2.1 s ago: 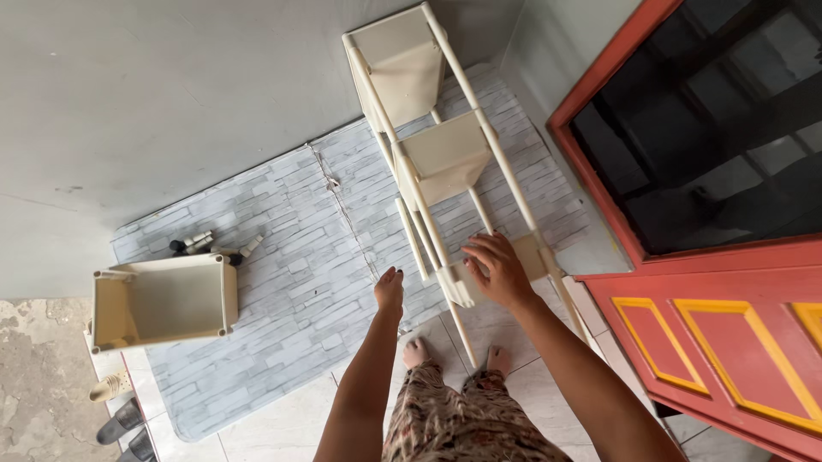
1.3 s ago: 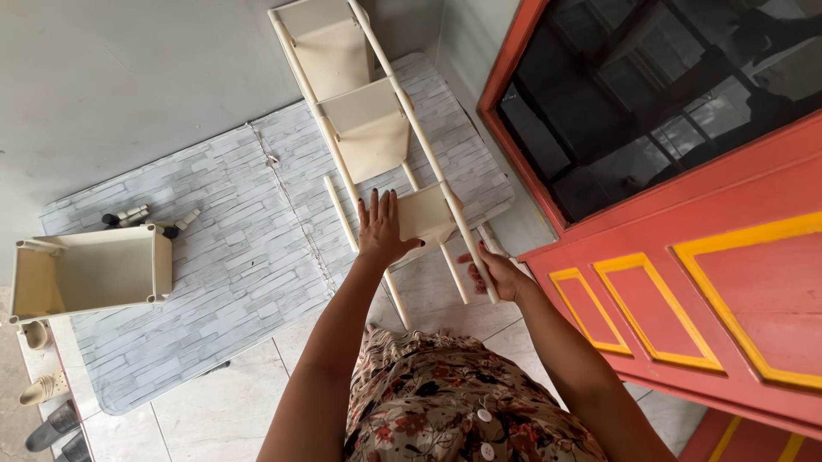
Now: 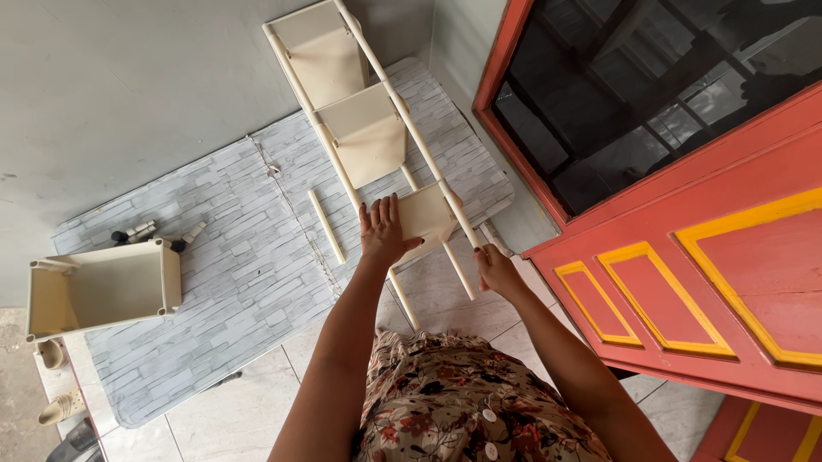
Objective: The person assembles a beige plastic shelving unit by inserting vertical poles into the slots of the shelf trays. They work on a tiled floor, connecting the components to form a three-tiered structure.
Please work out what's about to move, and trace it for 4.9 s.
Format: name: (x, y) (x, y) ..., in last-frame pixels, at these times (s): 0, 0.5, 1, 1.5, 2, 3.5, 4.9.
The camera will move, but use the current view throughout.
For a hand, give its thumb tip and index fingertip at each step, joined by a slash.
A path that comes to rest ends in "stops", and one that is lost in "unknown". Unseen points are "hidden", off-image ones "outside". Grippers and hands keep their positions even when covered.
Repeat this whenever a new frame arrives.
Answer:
short beige plastic pole: (469, 237) (472, 235) (475, 236) (473, 244) (469, 255) (467, 260) (471, 253)
left hand: (429, 243)/(394, 188) (425, 243)/(392, 194) (425, 241)/(392, 193) (428, 225)/(391, 194) (450, 171)/(439, 190) (434, 192)/(428, 198) (439, 191)/(425, 202)
right hand: (475, 252)/(474, 261) (486, 249)/(485, 267) (480, 249)/(484, 255) (486, 257)/(477, 252) (481, 275)/(473, 261) (480, 278)/(472, 265) (481, 270)/(479, 272)

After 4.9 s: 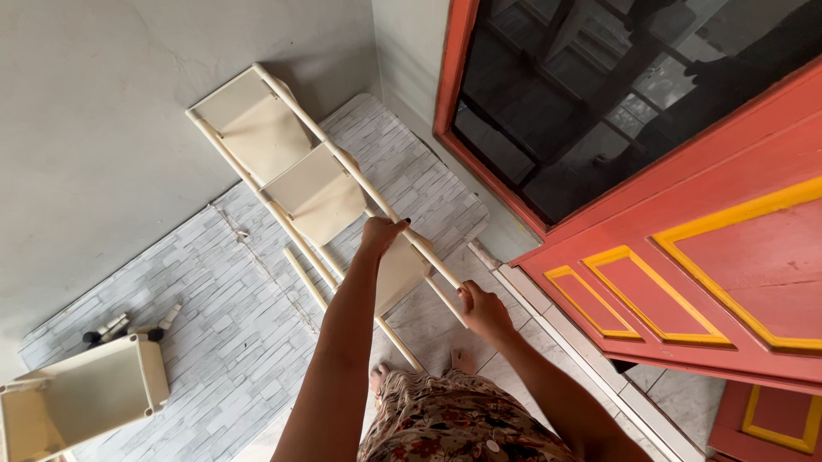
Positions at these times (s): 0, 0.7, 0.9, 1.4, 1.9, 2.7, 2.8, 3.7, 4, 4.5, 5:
short beige plastic pole: (450, 278) (456, 281) (456, 280) (460, 272) (470, 276) (353, 247) (333, 250) (291, 302) (289, 283) (311, 283) (311, 283)
left hand: (409, 223)/(397, 237) (414, 220)/(404, 234) (413, 218)/(397, 235) (414, 215)/(398, 234) (412, 210)/(390, 231) (342, 253)/(343, 250) (337, 261)/(338, 254) (288, 284)/(277, 283) (284, 272)/(273, 269) (305, 290)/(299, 290) (340, 314)/(339, 313)
right hand: (463, 293)/(463, 296) (472, 289)/(454, 303) (470, 291)/(460, 302) (474, 292)/(478, 281) (491, 300)/(475, 301) (390, 277)/(374, 259) (377, 282)/(361, 267) (375, 291)/(368, 270) (373, 289)/(367, 269) (370, 311)/(367, 274) (371, 278)/(381, 266)

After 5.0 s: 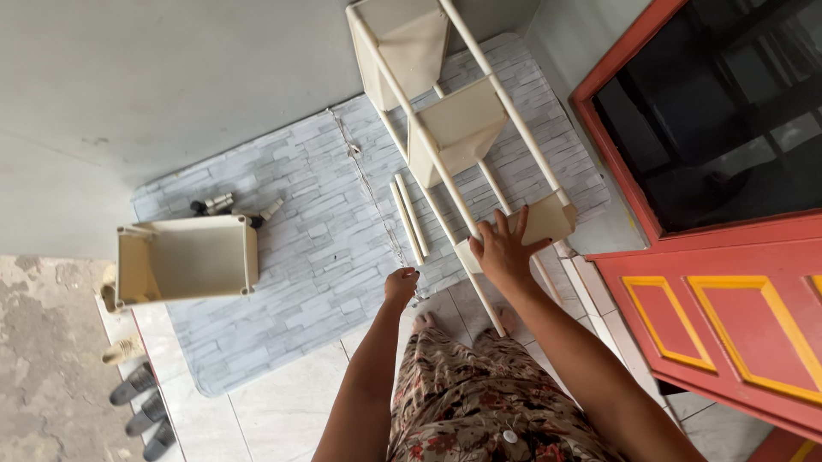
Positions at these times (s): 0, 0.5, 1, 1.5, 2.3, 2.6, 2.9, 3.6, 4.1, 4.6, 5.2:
beige three-tier shelving unit: (456, 131) (453, 138) (464, 138) (459, 139) (459, 132) (466, 122) (476, 133) (481, 137) stops
short beige plastic pole: (487, 307) (470, 316) (473, 325) (478, 322) (475, 307) (481, 294) (488, 302) (496, 305) (494, 305) (485, 302) (490, 298)
short beige plastic pole: hidden (522, 294) (512, 310) (498, 314) hidden hidden hidden hidden hidden hidden hidden
left hand: (422, 267)/(418, 264) (436, 245)/(438, 256) (456, 247)/(446, 243) (457, 258)/(439, 242) (455, 246)/(440, 235) (464, 245)/(458, 242) (458, 237)/(460, 236) (474, 239)/(464, 234) (477, 239)/(462, 234) (468, 242)/(456, 235) (473, 245)/(460, 240)
right hand: (473, 241)/(484, 230) (499, 221)/(509, 212) (555, 199)/(549, 195) (562, 181)/(559, 174) (553, 194)/(563, 171) (538, 213)/(540, 198) (515, 267)/(514, 254) (515, 302)/(504, 310) (512, 307)/(492, 322) (501, 309)/(498, 326) (510, 315)/(510, 315)

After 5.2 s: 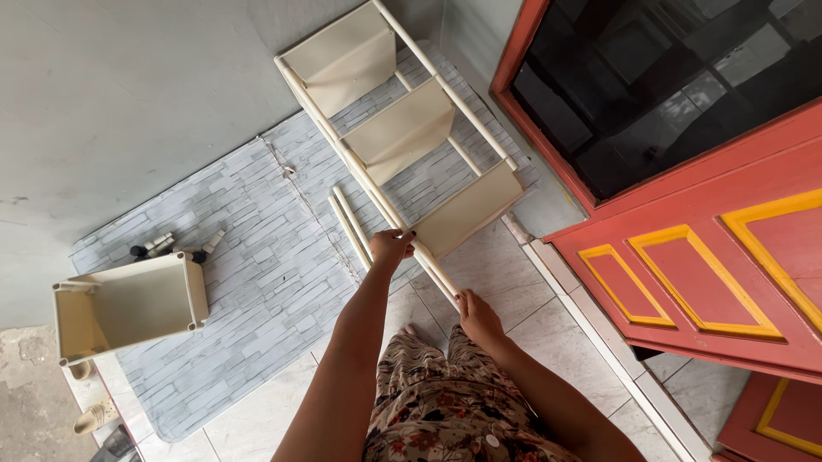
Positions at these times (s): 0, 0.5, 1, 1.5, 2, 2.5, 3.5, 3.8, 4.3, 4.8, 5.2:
short beige plastic pole: (446, 284) (447, 285) (446, 283) (451, 283) (449, 282) (451, 283) (453, 286) (452, 282) (457, 284) (459, 286) (464, 285)
right hand: (457, 296)/(460, 296) (456, 302)/(462, 299) (459, 291)/(453, 302) (468, 297)/(453, 305) (462, 295)/(455, 302) (466, 299)/(467, 295) (469, 290)/(460, 308) (468, 295)/(464, 313) (470, 300)/(473, 308) (477, 293)/(477, 314) (484, 308)/(481, 315)

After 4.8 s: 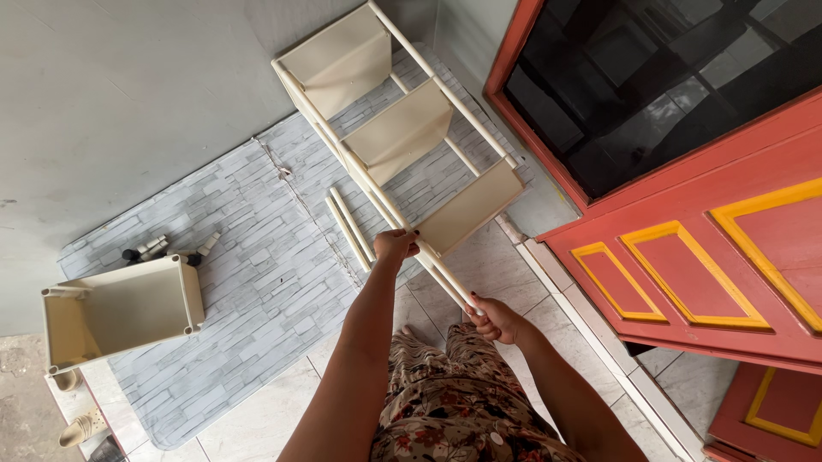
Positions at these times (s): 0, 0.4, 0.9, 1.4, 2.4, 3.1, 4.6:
beige three-tier shelving unit: (397, 132) (396, 133) (394, 124) (394, 124) (385, 127) (392, 127) (399, 107)
short beige plastic pole: (456, 286) (462, 286) (414, 238) (375, 242) (334, 237) (341, 240) (341, 240)
short beige plastic pole: (444, 290) (452, 295) (458, 299) (463, 302) (463, 302) (455, 296) (473, 266)
left hand: (416, 234)/(410, 236) (415, 233)/(407, 234) (385, 244)/(388, 242) (365, 236)/(369, 233) (319, 214)/(304, 208) (346, 245)/(336, 240) (437, 220)/(420, 211)
right hand: (474, 293)/(475, 313) (481, 307)/(479, 315) (435, 276)/(432, 261) (399, 270)/(393, 251) (415, 242)/(409, 224) (402, 246)/(414, 237) (482, 137)/(474, 119)

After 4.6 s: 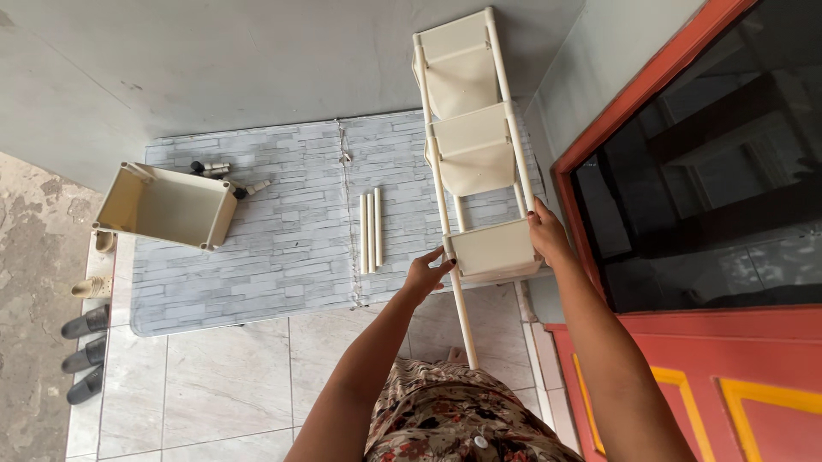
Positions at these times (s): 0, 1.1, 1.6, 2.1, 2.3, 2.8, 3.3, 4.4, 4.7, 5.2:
beige three-tier shelving unit: (473, 151) (450, 152) (446, 153) (450, 173) stops
short beige plastic pole: (464, 321) (457, 316) (456, 314) (457, 329) (454, 314) (452, 310) (448, 310) (453, 303) (455, 304) (458, 322)
left hand: (454, 263)/(444, 247) (449, 257)/(438, 245) (446, 255)/(433, 237) (440, 243)/(433, 242) (445, 244)/(443, 248) (446, 243)/(446, 249) (442, 245)/(444, 248) (448, 251)/(448, 242) stops
right hand: (530, 213)/(532, 195) (517, 209)/(513, 195) (521, 232)/(531, 214) (471, 348)/(479, 331) (457, 355)/(459, 344) (457, 350)/(461, 340) (459, 347)/(446, 343) (460, 333)/(452, 336) (461, 336)/(462, 335) (472, 335)/(448, 342)

